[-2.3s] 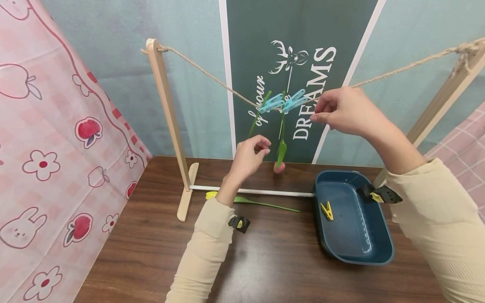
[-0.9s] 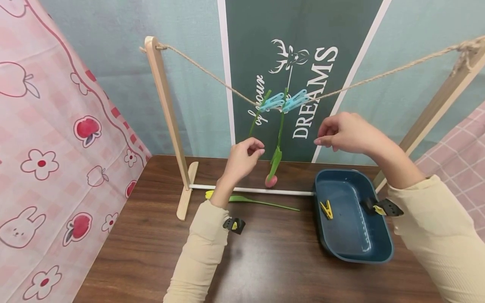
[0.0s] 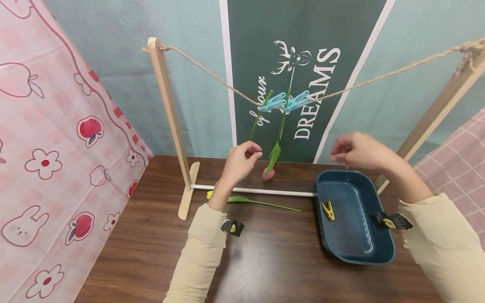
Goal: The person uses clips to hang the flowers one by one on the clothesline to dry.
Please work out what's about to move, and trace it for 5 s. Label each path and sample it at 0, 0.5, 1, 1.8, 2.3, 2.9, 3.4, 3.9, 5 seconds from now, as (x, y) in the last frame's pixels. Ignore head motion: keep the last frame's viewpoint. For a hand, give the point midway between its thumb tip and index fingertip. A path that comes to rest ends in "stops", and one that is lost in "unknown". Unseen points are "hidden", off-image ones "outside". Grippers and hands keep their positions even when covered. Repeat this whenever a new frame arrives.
yellow clothespin: (329, 211) (329, 211) (329, 211) (329, 211) (329, 211) (329, 211) (330, 209) (331, 209) (332, 196)
left hand: (265, 153) (263, 156) (259, 161) (255, 166) (251, 169) (250, 171) (249, 175) (249, 177) (252, 180)
right hand: (340, 160) (345, 171) (346, 183) (343, 198) (338, 203) (337, 205) (340, 205) (344, 205) (346, 191)

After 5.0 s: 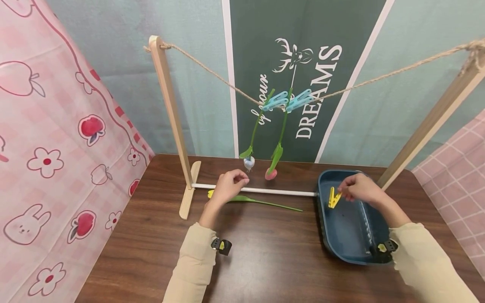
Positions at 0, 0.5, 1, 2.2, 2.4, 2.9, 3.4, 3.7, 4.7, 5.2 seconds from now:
yellow clothespin: (333, 199) (323, 195) (310, 196) (288, 199) (288, 198) (284, 197) (282, 194) (281, 193) (281, 194) (280, 197)
left hand: (253, 181) (258, 184) (267, 189) (284, 202) (285, 203) (286, 206) (283, 202) (281, 198) stops
right hand: (348, 193) (336, 191) (323, 191) (302, 193) (301, 193) (298, 193) (297, 194) (296, 192) (295, 194) (293, 198)

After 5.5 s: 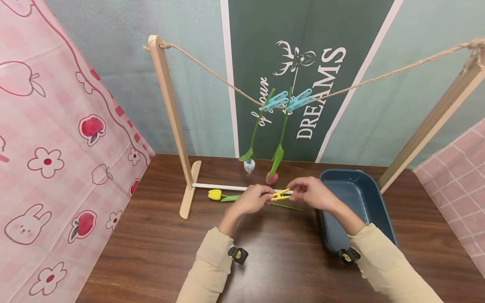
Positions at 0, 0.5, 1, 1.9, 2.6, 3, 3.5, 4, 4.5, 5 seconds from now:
yellow clothespin: (281, 195) (281, 197) (281, 196) (283, 194) (287, 195) (290, 196) stops
yellow tulip: (254, 200) (254, 200) (254, 200) (254, 200) (254, 200) (253, 202) (252, 204) (253, 208) (253, 212) (253, 214)
left hand: (279, 198) (279, 200) (279, 199) (276, 196) (268, 202) (264, 202) (263, 206) (265, 210) (263, 215) (266, 217)
right hand: (296, 196) (295, 199) (294, 198) (298, 196) (302, 197) (305, 198) stops

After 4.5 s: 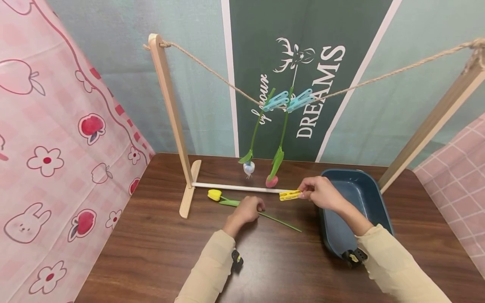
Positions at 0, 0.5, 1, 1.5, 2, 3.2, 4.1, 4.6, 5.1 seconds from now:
yellow clothespin: (291, 194) (291, 195) (293, 197) (298, 195) (299, 195) (306, 190) (313, 195) stops
yellow tulip: (253, 210) (253, 213) (253, 214) (252, 213) (251, 219) (249, 214) (253, 197) (263, 184) (269, 178)
left hand: (264, 214) (266, 216) (267, 218) (267, 216) (265, 222) (258, 213) (260, 196) (268, 186) (275, 178)
right hand: (307, 197) (308, 197) (309, 198) (314, 197) (316, 197) (322, 193) (331, 196) stops

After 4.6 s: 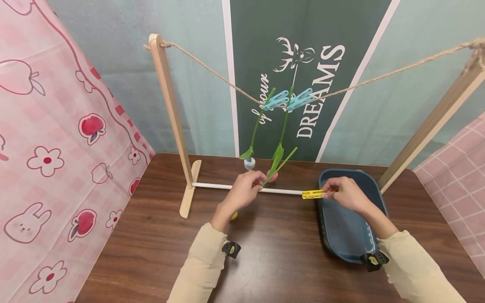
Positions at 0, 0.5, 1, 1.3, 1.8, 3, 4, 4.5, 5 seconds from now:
yellow clothespin: (314, 194) (313, 195) (313, 195) (313, 196) (314, 197) (320, 192) (320, 165) (326, 152) (329, 140)
yellow tulip: (263, 183) (270, 178) (275, 170) (281, 166) (289, 159) (294, 150) (294, 149) (296, 148) (297, 146)
left hand: (269, 185) (275, 177) (282, 169) (289, 165) (298, 159) (302, 149) (303, 148) stops
right hand: (331, 196) (330, 197) (331, 197) (331, 198) (332, 199) (338, 194) (339, 164) (347, 152) (350, 138)

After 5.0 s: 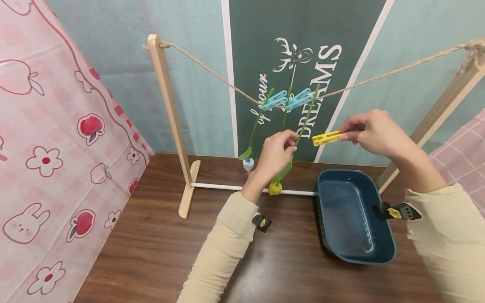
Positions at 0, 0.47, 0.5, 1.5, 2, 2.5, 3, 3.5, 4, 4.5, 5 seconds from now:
yellow clothespin: (327, 138) (331, 123) (331, 122) (332, 102) (334, 92) (332, 90) (331, 95) (328, 100) (328, 103) (328, 108) (329, 109)
right hand: (348, 136) (353, 121) (353, 120) (355, 95) (359, 84) (360, 81) (356, 86) (353, 90) (352, 93) (352, 98) (350, 100)

